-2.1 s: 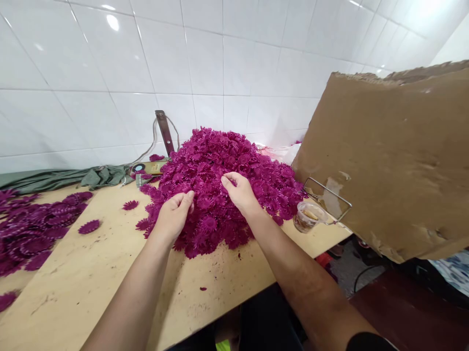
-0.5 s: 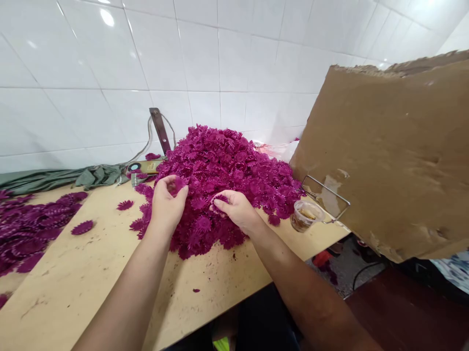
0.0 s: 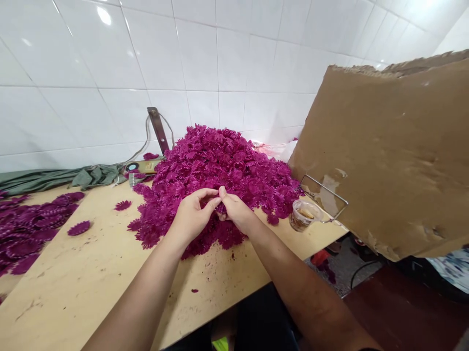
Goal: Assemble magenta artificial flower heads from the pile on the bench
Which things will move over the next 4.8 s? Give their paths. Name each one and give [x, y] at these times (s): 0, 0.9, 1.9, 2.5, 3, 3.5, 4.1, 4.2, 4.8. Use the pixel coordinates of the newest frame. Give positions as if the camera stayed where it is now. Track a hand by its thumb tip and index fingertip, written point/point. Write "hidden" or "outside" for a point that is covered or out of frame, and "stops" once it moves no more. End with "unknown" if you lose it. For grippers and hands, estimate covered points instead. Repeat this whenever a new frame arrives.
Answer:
magenta fabric flower petal stack: [220, 206] [224, 203] [207, 197] [227, 190] [216, 194] [212, 196] [209, 208] [211, 207] [201, 206]
left hand: [219, 197]/[218, 194] [203, 188]/[203, 195] [213, 197]/[208, 187] [190, 186]/[189, 184] [214, 194]/[213, 189] [211, 193]/[208, 194] [178, 177]/[171, 178] [178, 183]/[169, 178] [197, 197]/[196, 201]
right hand: [213, 186]/[216, 205] [219, 183]/[227, 205] [209, 195]/[212, 198] [218, 185]/[221, 192] [212, 187]/[218, 197] [205, 198]/[211, 201] [201, 208]/[208, 208] [203, 202]/[210, 206] [193, 210]/[202, 209]

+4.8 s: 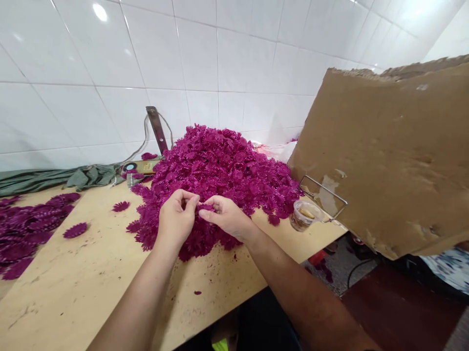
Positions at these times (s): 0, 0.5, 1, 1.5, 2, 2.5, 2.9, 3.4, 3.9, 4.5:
magenta fabric flower petal stack: [204, 207] [204, 208] [205, 205] [205, 206] [214, 202] [201, 203] [202, 207] [190, 205] [188, 213] [184, 212]
left hand: [199, 198]/[198, 202] [199, 200]/[197, 203] [193, 200]/[193, 195] [203, 200]/[202, 204] [196, 202]/[192, 194] [203, 206]/[201, 207] [206, 211]/[201, 214] [197, 206]/[192, 204] [196, 209]/[193, 217] [186, 203]/[190, 217]
right hand: [196, 210]/[205, 210] [203, 203]/[211, 213] [206, 205]/[209, 207] [204, 201]/[210, 207] [213, 190]/[224, 206] [204, 200]/[208, 202] [205, 191]/[204, 196] [194, 197]/[194, 197] [214, 174]/[214, 168] [189, 213]/[190, 213]

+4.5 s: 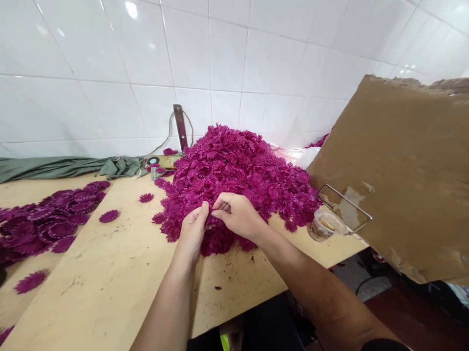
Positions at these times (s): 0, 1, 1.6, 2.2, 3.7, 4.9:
magenta fabric flower petal stack: [210, 212] [217, 209] [216, 213] [233, 212] [244, 222] hidden
left hand: [214, 203]/[214, 216] [221, 204]/[217, 213] [226, 218]/[217, 217] [227, 219]/[225, 212] [217, 194]/[214, 196] [207, 200]/[206, 194]
right hand: [214, 212]/[215, 213] [215, 209]/[227, 217] [228, 196]/[224, 188] [235, 210]/[244, 221] [236, 223]/[240, 223] [318, 227]/[317, 228]

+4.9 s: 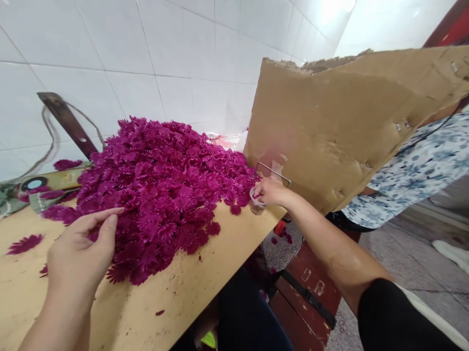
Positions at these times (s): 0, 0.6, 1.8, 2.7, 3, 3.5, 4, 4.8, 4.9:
right hand: [257, 203]/[256, 204] [223, 178]/[230, 186] [159, 207]/[172, 213] [165, 208]/[168, 211] [161, 199]/[173, 211] [157, 204]/[161, 212] [161, 212]/[160, 207] [157, 207]/[169, 211] [157, 204]/[171, 212]

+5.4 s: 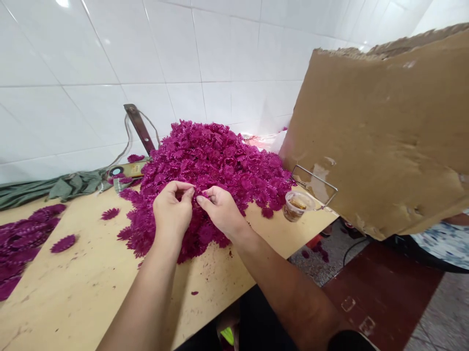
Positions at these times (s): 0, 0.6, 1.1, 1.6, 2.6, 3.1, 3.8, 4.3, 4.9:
magenta fabric flower petal stack: [199, 195] [207, 200] [199, 199] [210, 204] [204, 196] [204, 199] [212, 198] [210, 198] [207, 197]
right hand: [195, 199]/[200, 199] [204, 199]/[212, 206] [197, 207]/[203, 208] [205, 204]/[205, 206] [203, 193]/[210, 203] [204, 196]/[210, 209] [207, 200]/[210, 202] [207, 197]/[220, 205] [205, 191]/[214, 204]

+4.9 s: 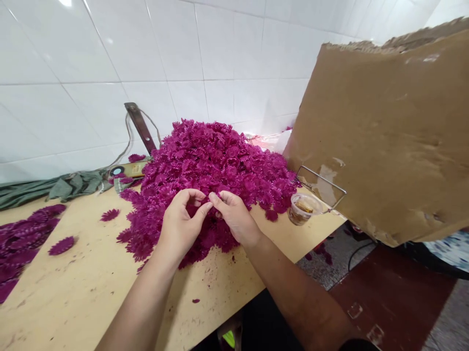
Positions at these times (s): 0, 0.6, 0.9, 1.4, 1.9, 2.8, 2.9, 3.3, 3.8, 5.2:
magenta fabric flower petal stack: [209, 200] [203, 201] [219, 202] [209, 199] [208, 201] [217, 197] [219, 192] [190, 200] [190, 196] [195, 195]
magenta fabric flower piece: hidden hidden hidden hidden hidden [144, 200] [159, 186] [182, 200] hidden hidden
left hand: [210, 203]/[207, 201] [200, 199]/[201, 203] [151, 185]/[151, 185] [207, 203]/[203, 196] [203, 207]/[201, 195] [148, 186]/[141, 189] [161, 189]/[150, 187] [194, 204]/[184, 196] [187, 201]/[186, 196] [193, 197]/[196, 193]
right hand: [207, 193]/[217, 206] [200, 200]/[210, 208] [215, 202]/[221, 208] [209, 203]/[211, 204] [206, 203]/[209, 208] [212, 199]/[216, 201] [216, 196]/[217, 187] [186, 206]/[188, 208] [191, 191]/[204, 201] [192, 195]/[204, 194]

